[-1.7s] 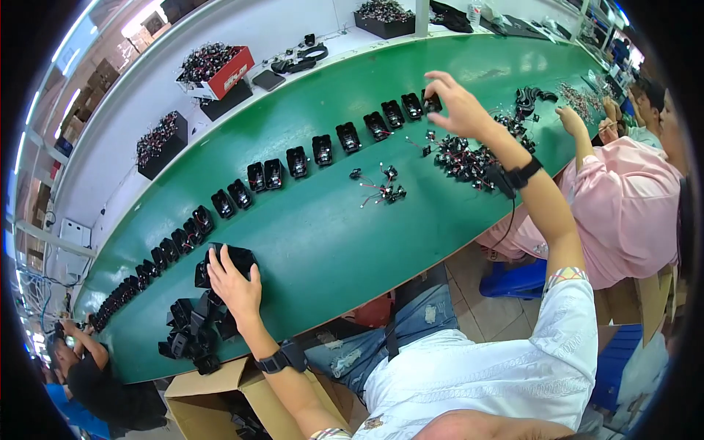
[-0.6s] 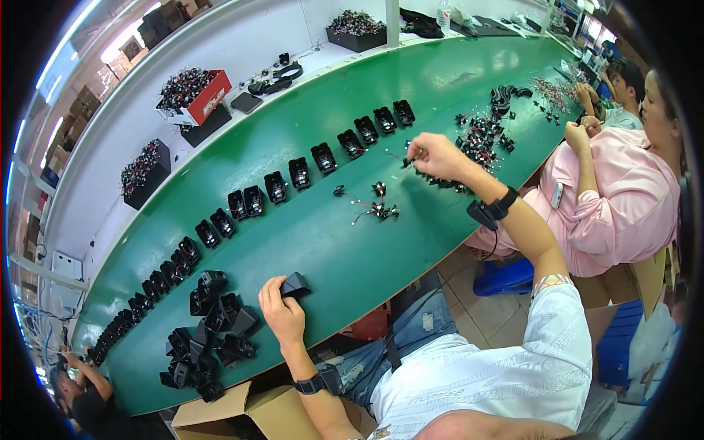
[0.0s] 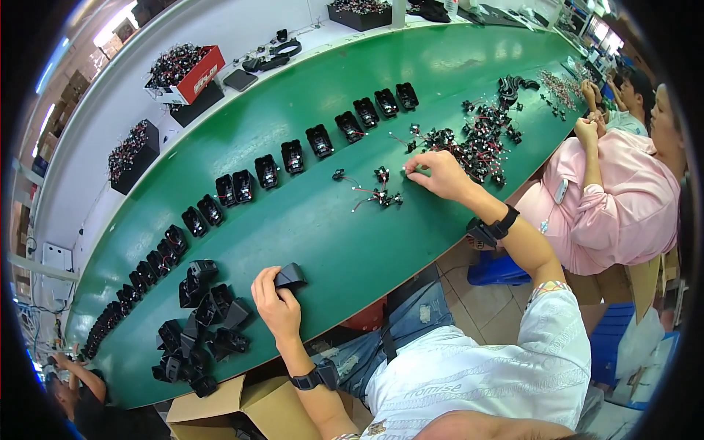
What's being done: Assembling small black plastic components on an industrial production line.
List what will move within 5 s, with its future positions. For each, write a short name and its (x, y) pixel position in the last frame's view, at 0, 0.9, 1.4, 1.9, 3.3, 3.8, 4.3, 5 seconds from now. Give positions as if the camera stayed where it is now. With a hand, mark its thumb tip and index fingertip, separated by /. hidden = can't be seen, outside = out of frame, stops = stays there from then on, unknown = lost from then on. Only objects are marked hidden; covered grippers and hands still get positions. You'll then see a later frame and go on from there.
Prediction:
black plastic housing: (289, 276) (294, 273) (298, 271) hidden (319, 265) (330, 261) (323, 263) (344, 240)
small wired component: (405, 172) (408, 174) (408, 159) (410, 97) hidden hidden hidden hidden
small wired component: (382, 174) (382, 174) (382, 174) (382, 174) (382, 174) (413, 145) (426, 140) (365, 213)
right hand: (415, 176)/(413, 171) (416, 181)/(411, 174) (412, 157)/(410, 154) (413, 98)/(412, 96) (408, 171)/(411, 157) (408, 142)/(411, 142) (417, 135)/(417, 136) (380, 220)/(377, 216)

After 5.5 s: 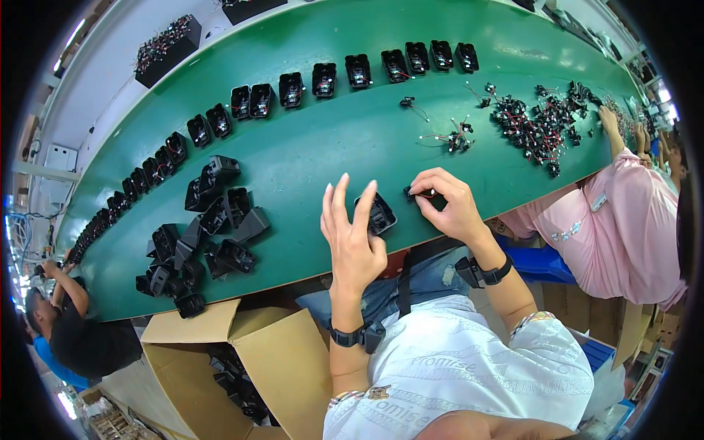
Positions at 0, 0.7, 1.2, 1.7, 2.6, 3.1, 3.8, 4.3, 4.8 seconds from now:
black plastic housing: (377, 213) (392, 208) (398, 209) (400, 210) (414, 155) (461, 48) stops
black plastic housing: hidden hidden hidden hidden hidden (257, 213) (280, 204) (323, 193) (348, 216)
black plastic housing: hidden hidden hidden hidden hidden (238, 191) (266, 177) (334, 159) (343, 170)
small wired component: (410, 192) (411, 197) (404, 221) (401, 212) hidden hidden hidden hidden hidden
small wired component: (407, 102) (407, 102) (407, 102) (407, 102) (407, 102) (407, 102) (407, 102) (407, 102) (431, 102)
small tangle of wired components: (458, 139) (458, 139) (458, 139) (458, 139) (458, 139) (458, 139) (465, 129) (468, 121) (468, 121)
left hand: (367, 231)/(373, 190) (411, 239)/(373, 202) (404, 229)/(390, 180) (403, 227)/(392, 178) (421, 184)/(403, 140) (271, 203)/(243, 186) (289, 210)/(273, 182) (329, 209)/(331, 186) (363, 236)/(334, 225)
right hand: (422, 197)/(417, 193) (415, 200)/(418, 195) (409, 225)/(408, 219) (408, 219)/(404, 210) (412, 182)/(409, 159) (455, 56)/(462, 57) (459, 142)/(458, 119) (431, 86)/(414, 81) (407, 111)/(408, 108)

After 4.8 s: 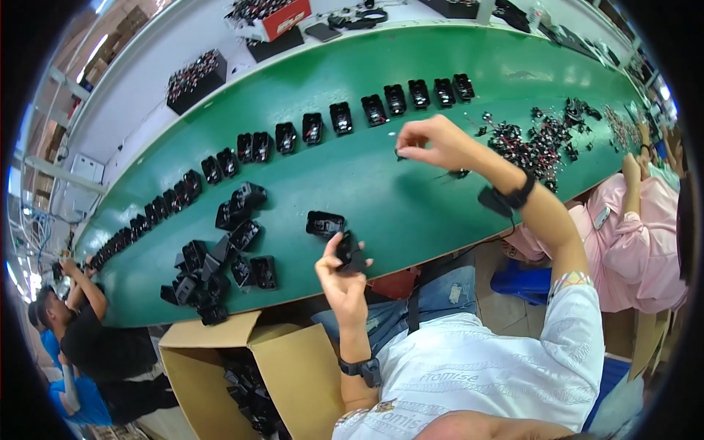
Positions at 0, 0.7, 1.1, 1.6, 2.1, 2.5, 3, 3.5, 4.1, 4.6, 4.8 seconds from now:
black plastic housing: (350, 253) (409, 252) (411, 255) (420, 260) (419, 266) (404, 267) (400, 272) (395, 272) (397, 267) (390, 262) (408, 241)
small wired component: (399, 154) (418, 256) (424, 259) (422, 259) (420, 254) (424, 257) (410, 274) (402, 278) (403, 276) (392, 269) (411, 254)
left hand: (363, 271)/(337, 260) (427, 272)/(396, 242) (430, 271)/(401, 247) (434, 283)/(404, 242) (435, 286)/(403, 243) (419, 302)/(391, 233) (360, 247)/(402, 247) (353, 238)/(396, 246) (361, 234)/(393, 245) (352, 231)/(385, 232) (359, 226)/(381, 218)
right hand: (406, 154)/(407, 151) (425, 256)/(428, 251) (430, 260)/(429, 254) (431, 260)/(430, 256) (425, 256)/(426, 251) (430, 260)/(434, 251) (419, 277)/(419, 270) (413, 279)/(412, 274) (416, 281)/(414, 276) (406, 286)/(399, 259) (418, 261)/(413, 239)

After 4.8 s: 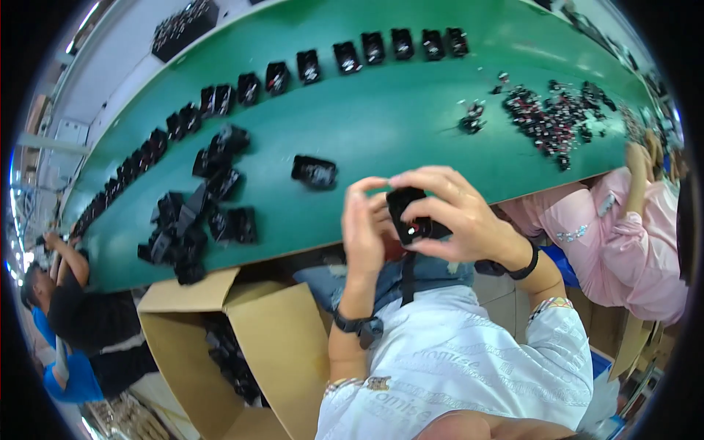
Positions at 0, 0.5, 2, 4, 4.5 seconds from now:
black plastic housing: (409, 214) (490, 46) (464, 47) stops
black plastic housing: (315, 172) (315, 172) (387, 193) (416, 216) (410, 216)
small wired component: hidden hidden (475, 167) (422, 226) (419, 229)
left hand: (354, 192)/(380, 184) (344, 184)/(304, 157) (398, 213)/(366, 167) (429, 243)/(413, 185) (421, 240)/(401, 185)
right hand: (418, 236)/(414, 213) (491, 65)/(481, 28) (479, 172)/(483, 162) (432, 228)/(430, 226) (435, 231)/(429, 223)

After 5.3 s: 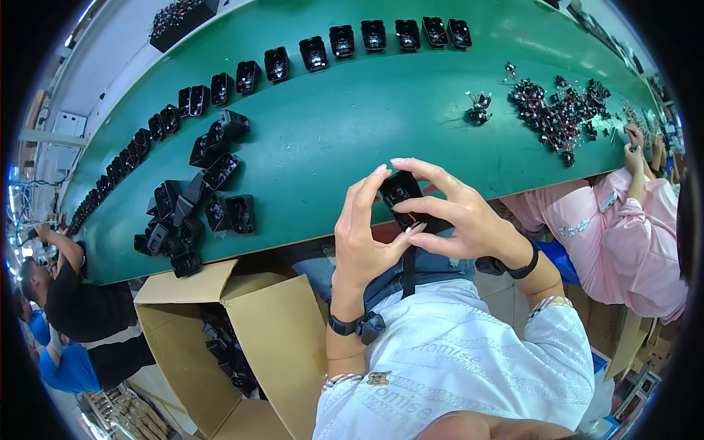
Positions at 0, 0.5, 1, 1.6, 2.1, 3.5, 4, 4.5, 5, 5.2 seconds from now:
black plastic housing: (404, 200) (413, 203) (419, 155) (470, 28) stops
black plastic housing: (241, 214) (241, 214) (241, 214) (241, 214) (299, 202) (423, 208) (422, 202) (433, 206) stops
small wired component: (410, 218) (414, 211) (422, 164) hidden hidden hidden hidden hidden hidden hidden
small wired component: hidden hidden hidden hidden hidden (432, 205) (434, 220) (434, 225) (439, 218) (433, 216)
small tangle of wired components: (479, 109) (479, 109) (479, 109) (479, 109) (480, 115) (475, 146) stops
left hand: (411, 221)/(387, 169) (428, 221)/(385, 186) (427, 193)/(388, 150) (268, 204)/(231, 203) (309, 196)/(295, 200) (418, 233)/(396, 183) (413, 232)/(400, 181) (412, 222)/(418, 180) (414, 213)/(420, 176) (414, 212)/(422, 178)
right hand: (418, 228)/(406, 207) (425, 217)/(416, 165) (419, 183)/(420, 111) (463, 45)/(470, 17) (480, 133)/(486, 115) (435, 203)/(438, 196) (437, 222)/(444, 217) (448, 226)/(451, 224) (453, 223)/(458, 221) (447, 222)/(450, 221)

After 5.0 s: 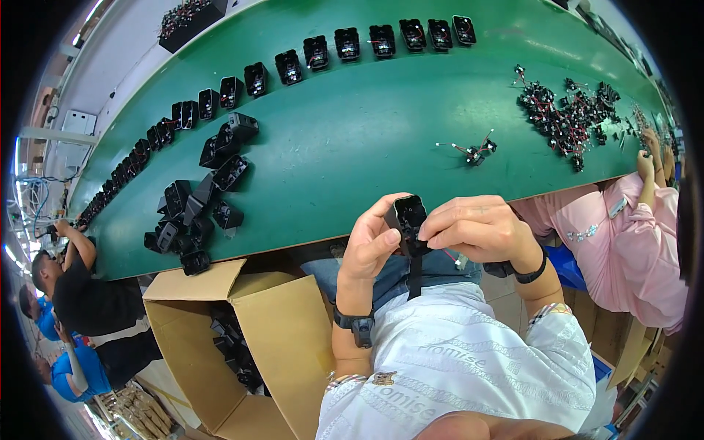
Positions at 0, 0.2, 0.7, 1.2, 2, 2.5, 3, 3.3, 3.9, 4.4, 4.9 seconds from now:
black plastic housing: (410, 224) (414, 224) (407, 216) (487, 42) (499, 27) stops
black plastic housing: (243, 126) (243, 126) (243, 126) (243, 126) (348, 141) (380, 168) (396, 177) (403, 177) (442, 201) (446, 200) (440, 201)
small wired component: (421, 239) (416, 236) (409, 228) hidden hidden hidden hidden hidden hidden hidden hidden
small wired component: (488, 145) (488, 145) (488, 145) (488, 145) (488, 145) (496, 140) (545, 104) (486, 150) (446, 211) (451, 211) (443, 212)
small tangle of wired components: (474, 155) (474, 155) (474, 155) (474, 155) (474, 155) (491, 143) (507, 145) stops
left hand: (396, 232)/(410, 190) (397, 231)/(413, 192) (389, 226)/(402, 180) (285, 158)/(262, 145) (354, 171)/(354, 161) (396, 182)/(382, 143) (408, 188)/(381, 143) (418, 190)/(386, 146) (454, 225)/(423, 168) (457, 223)/(432, 167) (450, 222)/(425, 169)
right hand: (437, 243)/(440, 243) (432, 242)/(433, 242) (426, 247)/(427, 216) (499, 65)/(497, 50) (510, 85)/(504, 69) (508, 143)/(507, 138) (538, 111)/(537, 109) (487, 156)/(486, 147) (460, 221)/(463, 217) (460, 214)/(471, 210) (461, 222)/(457, 216)

